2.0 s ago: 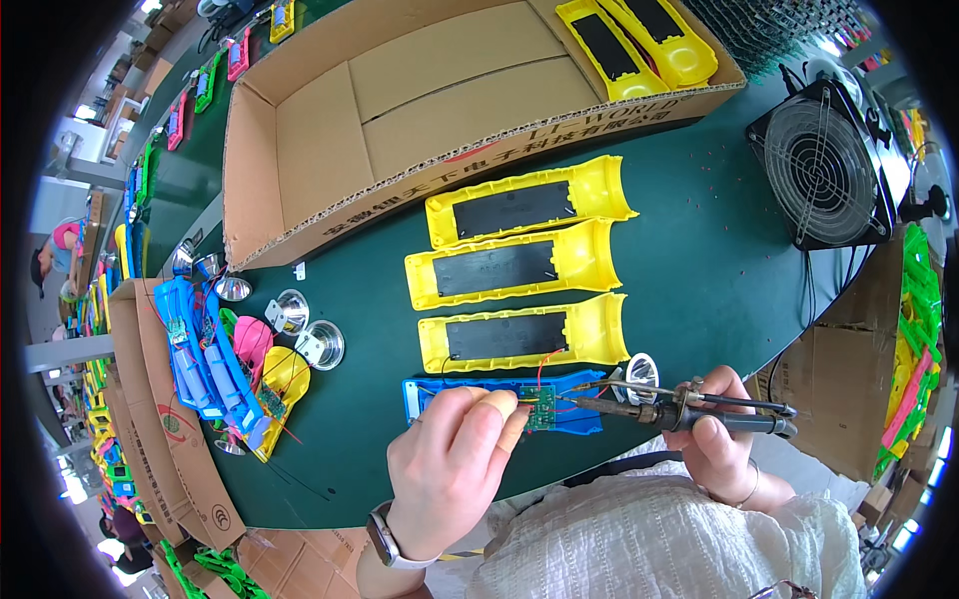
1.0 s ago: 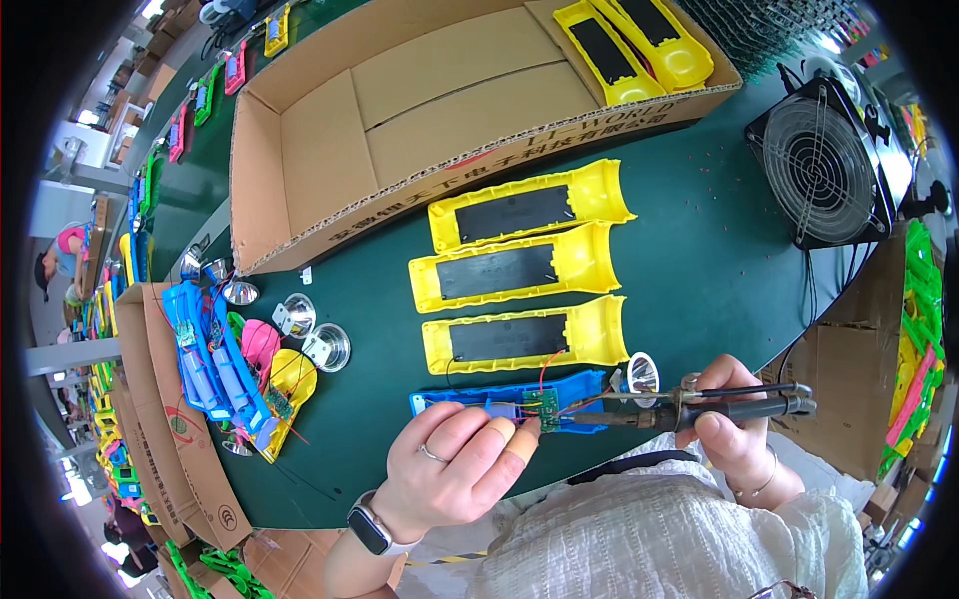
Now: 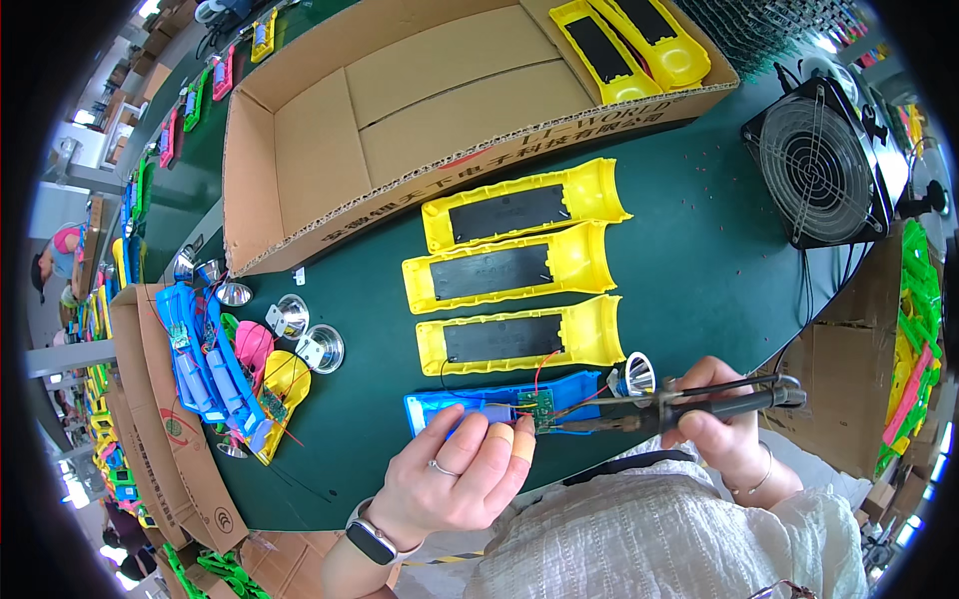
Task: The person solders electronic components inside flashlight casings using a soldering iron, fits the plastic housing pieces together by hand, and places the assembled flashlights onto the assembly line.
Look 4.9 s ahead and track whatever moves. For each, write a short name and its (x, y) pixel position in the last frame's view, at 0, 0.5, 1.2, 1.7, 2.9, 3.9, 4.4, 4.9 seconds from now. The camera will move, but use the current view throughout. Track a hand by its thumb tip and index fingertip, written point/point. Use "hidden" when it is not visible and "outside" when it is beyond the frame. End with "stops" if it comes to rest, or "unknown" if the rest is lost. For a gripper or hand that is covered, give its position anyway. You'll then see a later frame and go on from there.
soldering iron: (671, 413) (755, 316) (748, 303) (762, 268) (758, 279) (774, 299) (715, 314) (695, 335)
blue flashlight casing with circuit board: (505, 409) (520, 412) (509, 410) (163, 145) (164, 206) stops
yellow flashlight cover with black panel: (518, 337) (518, 337) (506, 393) (150, 149) (148, 208) stops
yellow flashlight cover with black panel: (506, 270) (506, 270) (506, 270) (506, 270) (506, 270) (543, 326) (533, 338) (533, 338)
pink flashlight casing with circuit board: (223, 75) (223, 75) (223, 75) (223, 75) (193, 28) (521, 401) stops
left hand: (506, 443)/(520, 430) (493, 405)/(497, 385) (485, 441)/(493, 389) (178, 186)/(151, 184) (191, 85)/(176, 73) (512, 363)/(515, 350) (548, 366)/(545, 363) (547, 358)/(545, 358)
right hand: (689, 418)/(685, 399) (788, 326)/(767, 314) (773, 313)/(763, 296) (785, 283)/(776, 268) (759, 272)/(752, 271) (800, 312)/(787, 297) (757, 315)/(728, 299) (705, 338)/(705, 321)

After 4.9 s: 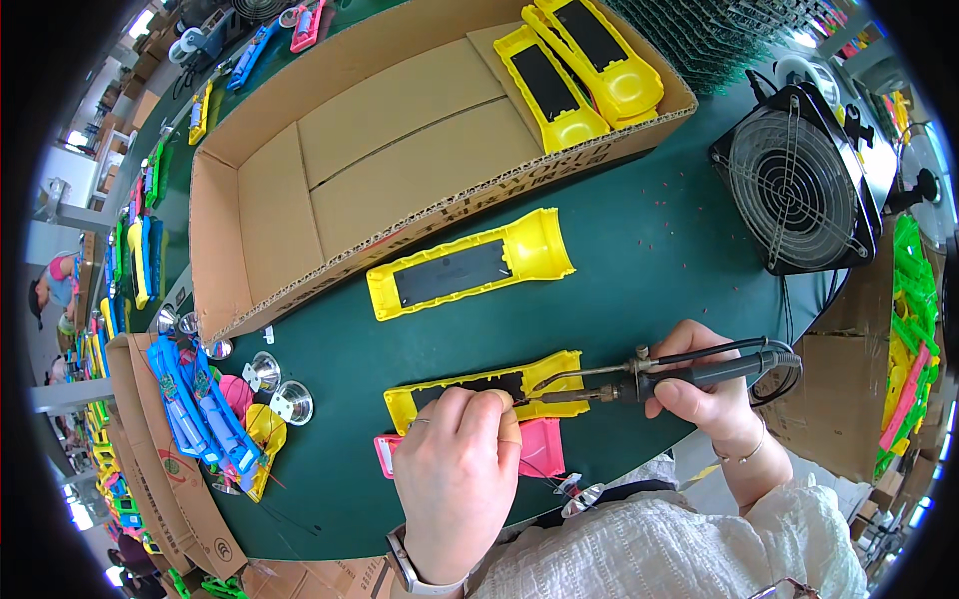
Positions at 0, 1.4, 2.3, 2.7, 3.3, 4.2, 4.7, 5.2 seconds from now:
soldering iron: (652, 385) (691, 359) (579, 405) (557, 410) (533, 419) (637, 387) (676, 405) (650, 453)
left hand: (499, 412)/(495, 413) (510, 429)/(500, 419) (412, 422)/(411, 413) (408, 433)/(408, 434) (406, 433)/(400, 435) (402, 430)/(397, 436) (424, 501)/(438, 492) (492, 478)/(485, 480)
right hand: (661, 389)/(664, 368) (732, 351)/(708, 348) (602, 406)/(606, 386) (564, 420)/(578, 394) (531, 437)/(544, 407) (661, 391)/(655, 366) (701, 413)/(688, 384) (682, 463)/(670, 431)

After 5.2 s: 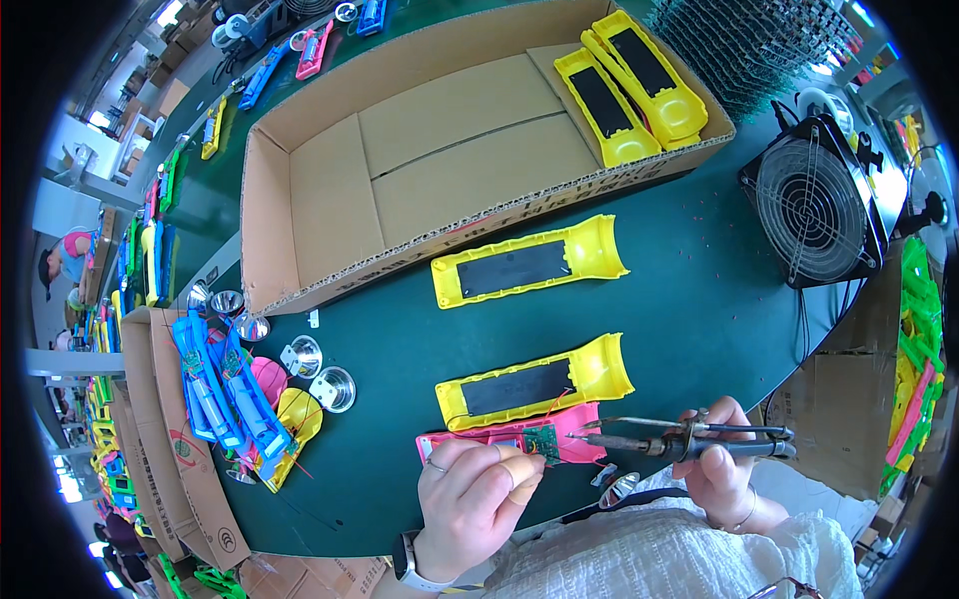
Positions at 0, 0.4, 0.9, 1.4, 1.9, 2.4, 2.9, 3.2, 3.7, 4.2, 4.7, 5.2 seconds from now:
soldering iron: (686, 446) (663, 462) (657, 464) (690, 429) (704, 411) (715, 394) (680, 434) (668, 437) (662, 439) (664, 445) (683, 431) (745, 353)
left hand: (534, 472)/(530, 472) (521, 474)/(518, 471) (521, 472)/(522, 468) (520, 470)/(519, 468) (520, 461)/(513, 454) (473, 527)/(492, 522) (515, 476)/(528, 474) (513, 474)/(522, 471) (508, 476)/(525, 469) (506, 480)/(526, 469) (504, 477)/(526, 469) (544, 514)/(556, 523)
right hand: (718, 452)/(702, 428) (675, 471)/(680, 450) (663, 477)/(674, 453) (720, 437)/(705, 416) (734, 414)/(718, 397) (751, 396)/(733, 380) (706, 441)/(699, 418) (685, 444)/(685, 423) (672, 448)/(676, 425) (679, 454)/(684, 431) (708, 432)/(698, 412) (780, 353)/(760, 345)

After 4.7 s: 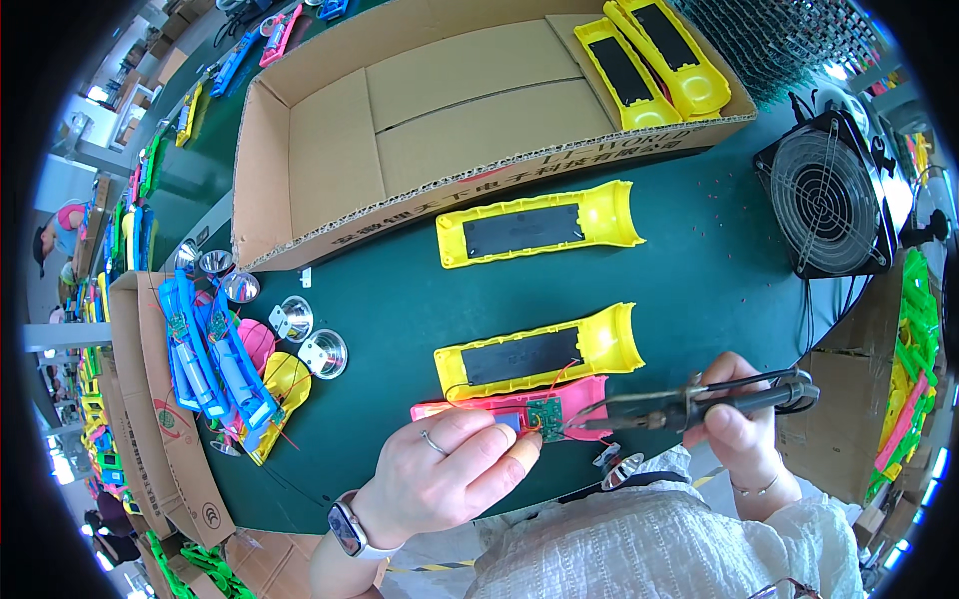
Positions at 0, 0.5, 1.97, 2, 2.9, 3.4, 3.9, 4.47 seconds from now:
soldering iron: (689, 412) (753, 337) (745, 303) (741, 303) (750, 333) (755, 314) (741, 335) (670, 355)
yellow flashlight cover with black panel: (538, 353) (538, 353) (163, 138) (159, 144) (156, 176) (155, 195) stops
yellow flashlight cover with black panel: (538, 226) (538, 226) (538, 226) (538, 226) (538, 226) (538, 226) (561, 352) (524, 368)
pink flashlight casing with circuit board: (511, 415) (514, 420) (196, 138) (189, 141) (176, 170) (168, 191) stops
pink flashlight casing with circuit board: (279, 37) (279, 37) (279, 37) (279, 37) (253, 32) (502, 405) (492, 428) (492, 428)
left hand: (503, 453)/(527, 445) (547, 494)/(561, 504) (193, 193)/(162, 183) (179, 179)/(150, 173) (238, 70)/(219, 62) (454, 442)/(458, 398) (567, 432)/(569, 411) (524, 389)/(522, 385)
right hand: (717, 414)/(704, 394) (788, 340)/(768, 331) (765, 313)/(760, 295) (762, 313)/(757, 294) (769, 345)/(765, 326) (776, 321)/(766, 310) (772, 338)/(757, 326) (710, 357)/(688, 340)

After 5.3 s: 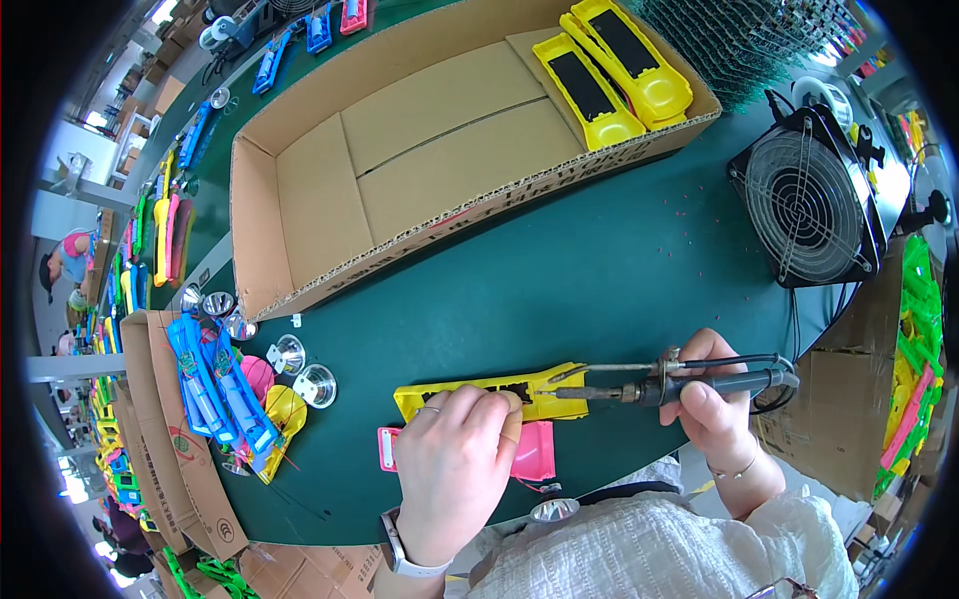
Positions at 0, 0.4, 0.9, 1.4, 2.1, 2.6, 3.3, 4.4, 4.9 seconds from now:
soldering iron: (664, 389) (645, 398) (636, 398) (698, 372) (700, 375) (587, 414) (556, 412) (635, 394) (645, 396)
left hand: (509, 415)/(503, 417) (507, 413)/(505, 413) (508, 414)/(505, 415) (507, 413)/(504, 417) (519, 445)/(509, 436) (413, 413)/(415, 404) (425, 410)/(424, 405) (421, 413)/(417, 410) (416, 424)/(410, 413)
right hand: (699, 387)/(684, 369) (651, 409)/(661, 387) (641, 414)/(655, 389) (730, 374)/(710, 358) (742, 388)/(714, 358) (610, 427)/(610, 393) (560, 430)/(576, 398) (649, 409)/(656, 380) (667, 412)/(669, 381)

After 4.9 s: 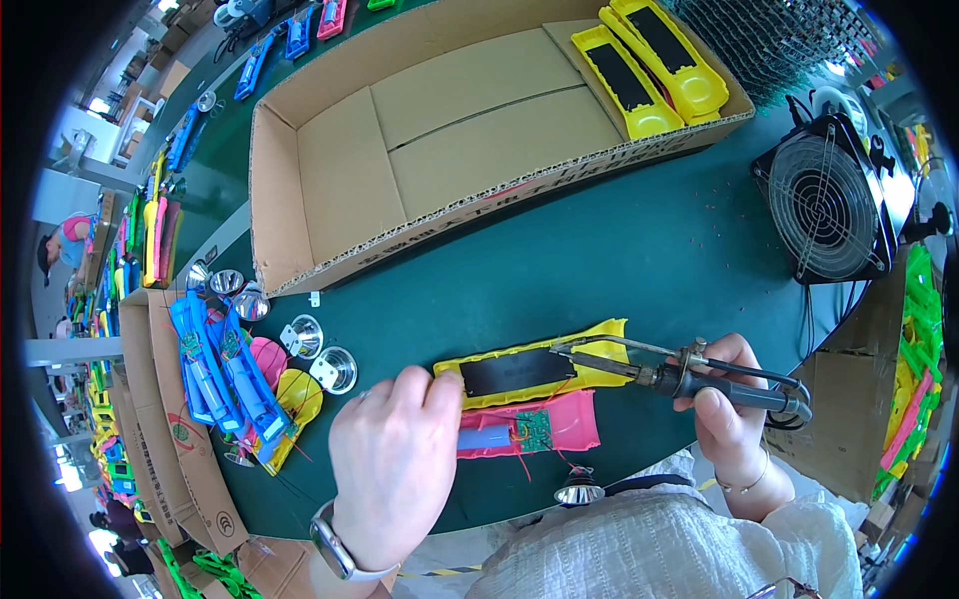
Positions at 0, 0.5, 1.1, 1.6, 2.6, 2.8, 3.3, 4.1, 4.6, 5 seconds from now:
soldering iron: (682, 382) (689, 421) (657, 452) (647, 450) (685, 419) (701, 411) (683, 424) (659, 419) (695, 402) (744, 345)
left hand: (445, 412)/(439, 400) (523, 461)/(522, 459) (508, 460)/(509, 458) (509, 460)/(510, 457) (510, 447)/(502, 440) (432, 484)/(449, 488) (522, 461)/(522, 466) (507, 460)/(520, 454) (511, 458)/(518, 452) (495, 426)/(497, 409)
right hand: (706, 396)/(702, 369) (718, 434)/(708, 403) (660, 468)/(669, 444) (653, 468)/(668, 443) (709, 433)/(701, 404) (726, 428)/(717, 397) (707, 439)/(702, 405) (672, 431)/(674, 406) (708, 409)/(702, 389) (769, 355)/(752, 338)

